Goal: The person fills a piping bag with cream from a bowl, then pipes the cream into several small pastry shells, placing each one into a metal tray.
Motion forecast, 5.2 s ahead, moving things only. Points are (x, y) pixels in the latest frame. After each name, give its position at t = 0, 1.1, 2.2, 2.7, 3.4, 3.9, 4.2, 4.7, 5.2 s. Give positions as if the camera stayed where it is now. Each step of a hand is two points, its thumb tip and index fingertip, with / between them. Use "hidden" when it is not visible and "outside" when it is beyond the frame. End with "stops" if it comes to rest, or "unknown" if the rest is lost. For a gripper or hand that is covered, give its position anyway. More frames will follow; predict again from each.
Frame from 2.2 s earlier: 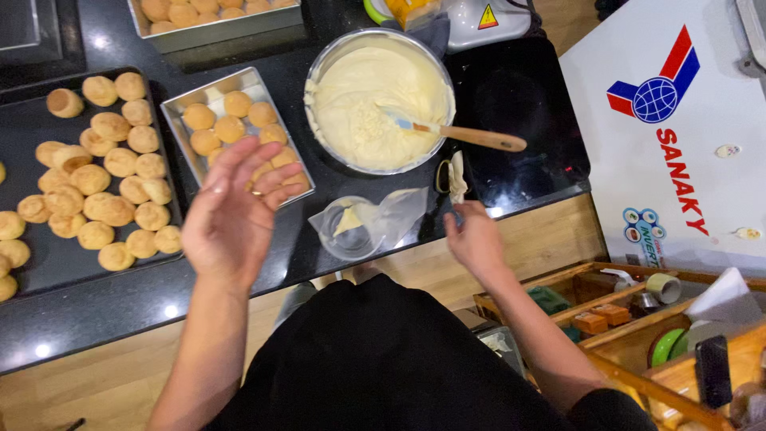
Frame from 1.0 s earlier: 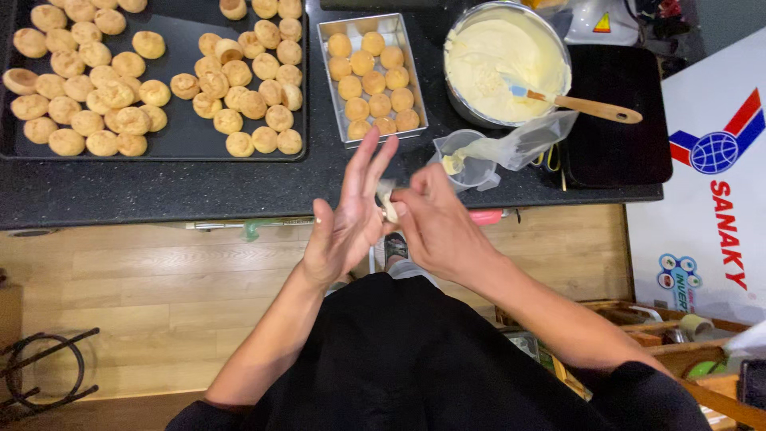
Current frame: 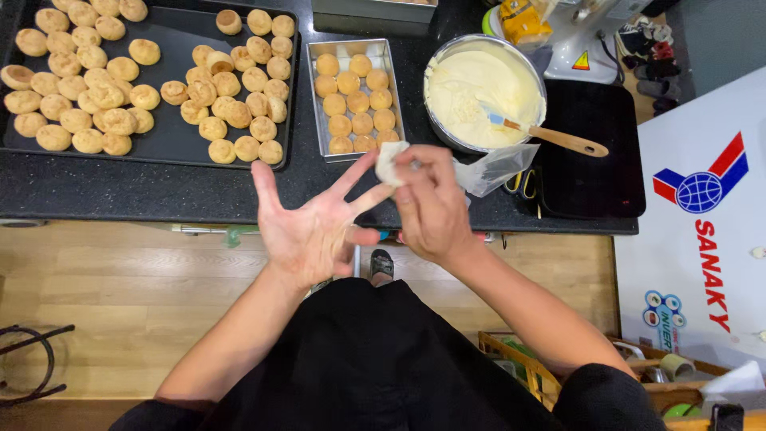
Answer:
white paper tissue: (390, 164) (436, 169) (408, 177) (369, 177) (378, 205) (399, 245) (444, 248) hidden hidden
left hand: (250, 158)/(377, 154) (184, 131)/(350, 89) (344, 144)/(318, 83) (368, 173)/(329, 112) (373, 201)/(376, 169) (396, 234)/(396, 228) (444, 265)/(450, 253) (393, 236)/(391, 227) (453, 201)/(450, 164)
right hand: (400, 183)/(395, 169) (461, 156)/(419, 130) (424, 155)/(385, 144) (374, 165)/(363, 196) (395, 189)/(369, 228) (398, 246)/(392, 244) (447, 260)/(446, 254) (554, 242)/(559, 240) (515, 190)/(531, 160)

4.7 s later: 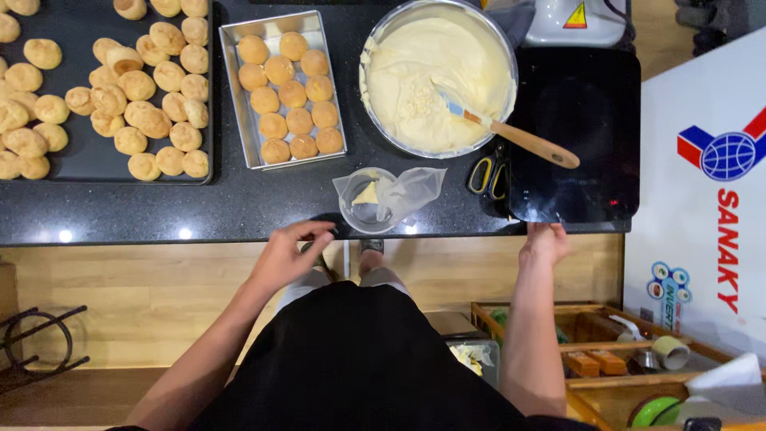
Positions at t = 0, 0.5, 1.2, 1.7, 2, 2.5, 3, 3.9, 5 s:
clear plastic piping bag: (389, 193) (391, 186) (381, 190) (383, 199) (383, 204) (374, 211) (371, 195) (361, 193) (386, 187)
clear plastic measuring cup: (371, 201) (371, 201) (371, 201) (371, 201) (371, 201) (371, 201) (371, 201) (371, 201) (386, 191)
blue spatula with wooden handle: (507, 132) (507, 132) (507, 132) (507, 132) (507, 132) (507, 132) (507, 132) (507, 132) (462, 115)
left hand: (330, 241)/(332, 228) (373, 217)/(364, 173) (309, 159)/(321, 163) (326, 171)/(329, 168) (316, 174)/(319, 176) (304, 172)/(317, 180) (323, 168)/(339, 172) (344, 221)/(325, 186) (394, 208)/(379, 170)
right hand: (547, 213)/(553, 211) (451, 197)/(469, 161) (452, 192)/(453, 196) (453, 213)/(451, 210) (456, 228)/(452, 232) (441, 227)/(439, 218) (423, 202)/(417, 196) (569, 121)/(585, 135) (487, 105)/(515, 131)

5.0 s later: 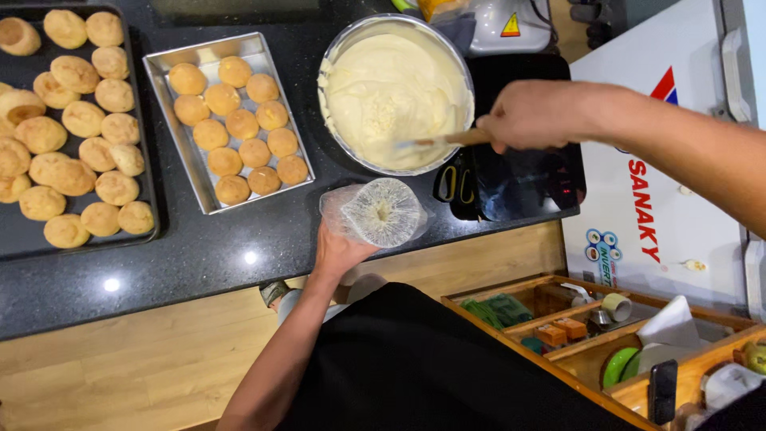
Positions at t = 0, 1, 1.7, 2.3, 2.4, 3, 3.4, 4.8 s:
clear plastic piping bag: (379, 213) (409, 210) (380, 204) (404, 237) (404, 234) (373, 215) (411, 206) (361, 204)
clear plastic measuring cup: (381, 218) (405, 216) (375, 214) (401, 241) (398, 239) (370, 221) (408, 210) (362, 218)
blue spatula with wooden handle: (461, 139) (455, 127) (497, 108) (422, 231) (425, 224) (508, 94) (476, 105) (394, 193)
left hand: (391, 233)/(370, 197) (413, 241)/(360, 160) (394, 238)/(369, 197) (420, 260)/(395, 214) (420, 272)/(394, 219) (385, 249)/(353, 200) (412, 236)/(391, 178) (392, 243)/(360, 197)
right hand: (481, 127)/(506, 148) (479, 128)/(490, 137) (553, 97)/(560, 97) (478, 217)/(483, 215) (487, 216)/(491, 215) (575, 93)/(602, 72) (504, 98)/(514, 95) (446, 209)/(435, 191)

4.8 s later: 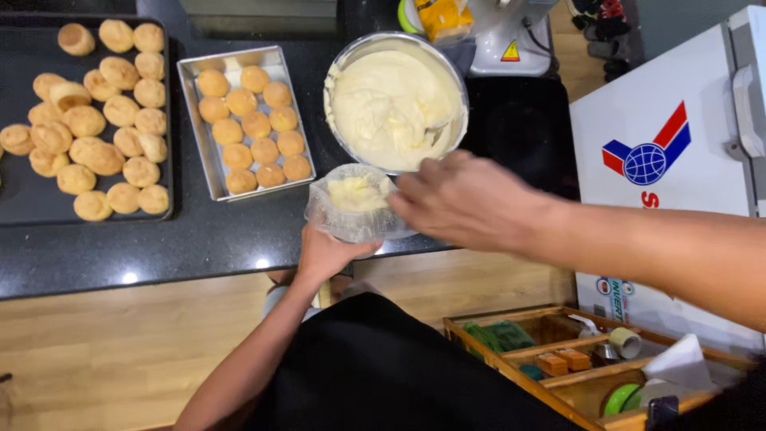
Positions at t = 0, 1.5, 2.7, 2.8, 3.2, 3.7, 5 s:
clear plastic piping bag: (356, 204) (361, 199) (354, 201) (351, 204) (374, 214) (385, 216) (406, 216)
clear plastic measuring cup: (357, 219) (362, 205) (361, 224) (355, 227) (371, 223) (381, 226) (403, 222)
blue spatula with wooden handle: (385, 194) (471, 126) (404, 198) (421, 193) (417, 199) (409, 204) (466, 153)
left hand: (380, 243)/(356, 197) (376, 235)/(354, 188) (379, 239)/(353, 201) (372, 241)/(348, 206) (385, 246)/(360, 199) (395, 241)/(376, 197) (412, 251)/(385, 178)
right hand: (426, 205)/(417, 188) (504, 129)/(516, 141) (448, 212)/(439, 192) (483, 200)/(469, 178) (448, 195)/(446, 175) (439, 184)/(440, 170) (478, 151)/(502, 157)

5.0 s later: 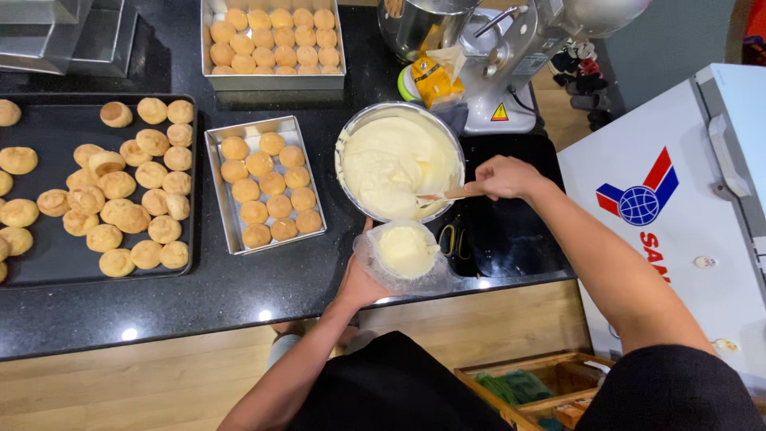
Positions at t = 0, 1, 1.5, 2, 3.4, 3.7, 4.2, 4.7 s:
clear plastic piping bag: (403, 254) (383, 246) (359, 240) (362, 255) (362, 254) (351, 260) (360, 259) (369, 258)
clear plastic measuring cup: (401, 259) (391, 257) (366, 265) stops
blue spatula with wooden handle: (457, 193) (467, 197) (433, 223) (446, 192) (463, 200) stops
left hand: (411, 287)/(383, 219) (395, 271)/(370, 226) (377, 277)/(363, 251) (369, 282)/(351, 244) (312, 261)/(334, 261) (304, 255)/(325, 256) (312, 252)/(322, 260) (302, 236)/(306, 248)
right hand: (468, 190)/(491, 195) (492, 186)/(515, 178) (486, 222)/(452, 206) (449, 190)/(472, 194) (441, 240)/(436, 216) (398, 258)/(381, 263) (411, 266)/(408, 260) (443, 241)/(446, 237)

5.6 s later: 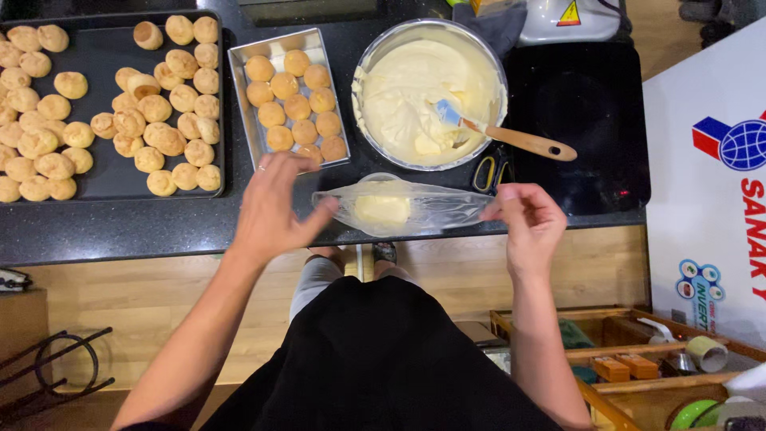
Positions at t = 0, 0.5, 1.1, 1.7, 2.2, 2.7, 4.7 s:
clear plastic piping bag: (395, 207) (418, 196) (507, 99) (527, 42) (518, 44) (523, 76) hidden
clear plastic measuring cup: (382, 208) (392, 204) (410, 188) stops
left hand: (327, 192)/(310, 176) (382, 195)/(378, 186) (562, 66)/(566, 37) (475, 60)/outside (473, 94)/(497, 68) (513, 107)/(511, 30) (103, 128)/(58, 115)
right hand: (503, 190)/(500, 189) (436, 223)/(447, 195) (483, 129)/(505, 38) outside (535, 1)/outside (572, 47)/(536, 24) (543, 113)/(513, 94)

